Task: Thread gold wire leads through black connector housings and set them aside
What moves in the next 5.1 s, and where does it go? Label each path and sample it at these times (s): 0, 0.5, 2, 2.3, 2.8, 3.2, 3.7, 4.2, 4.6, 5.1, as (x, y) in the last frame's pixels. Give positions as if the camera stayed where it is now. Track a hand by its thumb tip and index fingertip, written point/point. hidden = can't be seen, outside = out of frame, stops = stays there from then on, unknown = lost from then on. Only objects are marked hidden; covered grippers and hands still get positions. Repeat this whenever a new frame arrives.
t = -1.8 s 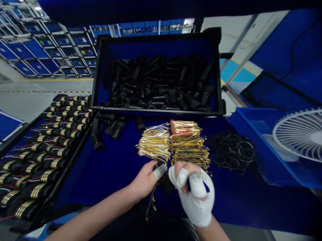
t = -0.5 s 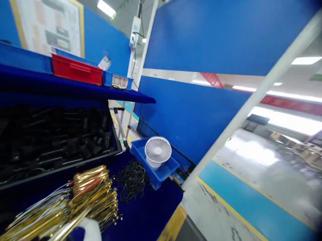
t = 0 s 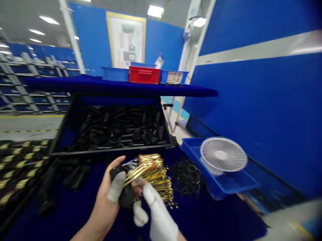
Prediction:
black connector housing with gold bands: (124, 187) (131, 180) (150, 199) (154, 200) (157, 196) (160, 202) (160, 233) (159, 204) (160, 202) (161, 231)
thin black ring: hidden hidden (188, 186) (181, 188) (169, 202) (165, 196) hidden hidden hidden hidden
right hand: (145, 182)/(133, 184) (135, 188)/(136, 181) (190, 185)/(191, 182) (188, 188)/(188, 186) (176, 208)/(176, 206) (168, 206)/(170, 195) (169, 223)/(166, 211) (183, 205)/(182, 202) (177, 218)/(172, 210) (167, 222)/(165, 212)

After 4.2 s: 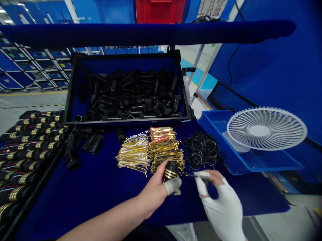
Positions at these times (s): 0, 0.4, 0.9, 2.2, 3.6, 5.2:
black connector housing with gold bands: (171, 174) (173, 174) (173, 197) (170, 171) (169, 178) (76, 167)
left hand: (180, 179)/(172, 162) (185, 187)/(177, 162) (167, 169)/(189, 185) (178, 184)/(171, 156) (165, 200)/(168, 160) (119, 137)/(119, 134)
right hand: (199, 178)/(197, 175) (191, 188)/(186, 181) (179, 191)/(177, 181) (185, 183)/(182, 176) (165, 184)/(168, 174) (132, 131)/(127, 129)

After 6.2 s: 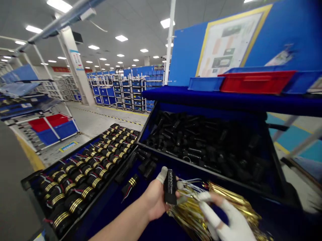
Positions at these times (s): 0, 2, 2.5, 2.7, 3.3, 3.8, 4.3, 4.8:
black connector housing: (171, 187) hidden hidden hidden outside outside outside outside

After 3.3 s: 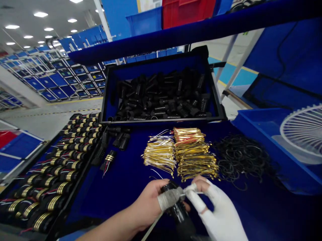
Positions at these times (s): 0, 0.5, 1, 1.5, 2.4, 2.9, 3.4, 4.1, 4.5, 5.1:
black connector housing: (176, 204) (168, 192) (167, 193) (166, 190) (147, 167) (155, 169) (155, 176) (172, 193) (176, 200) (167, 189)
gold lead with white wire: (155, 224) (149, 227) (148, 228) (140, 193) (155, 162) (165, 164) (178, 168) (187, 206) (157, 224) (152, 224)
gold lead with dark wire: hidden hidden hidden hidden hidden (170, 169) (180, 159) (192, 183) (159, 214) (155, 219)
left hand: (183, 194)/(183, 201) (172, 189)/(172, 190) (167, 185)/(167, 191) (162, 171)/(163, 176) (143, 151)/(154, 157) (160, 162)/(164, 160) (153, 159)/(163, 161) (170, 178)/(177, 175) (172, 184)/(171, 184) (172, 183)/(171, 181)
right hand: (185, 194)/(185, 202) (248, 206)/(218, 219) (204, 190)/(187, 204) (185, 160)/(181, 156) unknown

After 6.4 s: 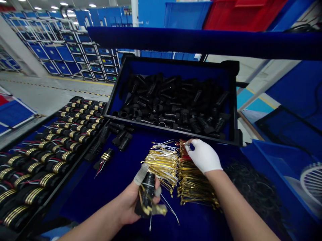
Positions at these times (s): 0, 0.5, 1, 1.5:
black connector housing: (146, 193) (147, 180) (148, 185) (152, 189)
gold lead with white wire: (157, 210) (153, 174) (155, 179) hidden
gold lead with dark wire: (159, 207) (154, 170) (156, 175) hidden
gold lead with red wire: (188, 147) (224, 147) (228, 159) (191, 189)
left hand: (146, 165)/(157, 187) (145, 162)/(156, 168) (144, 166)/(157, 173) (148, 172)/(161, 172)
right hand: (188, 146)/(188, 146) (243, 150)/(248, 150) (230, 162)/(238, 161) (195, 194)/(196, 193)

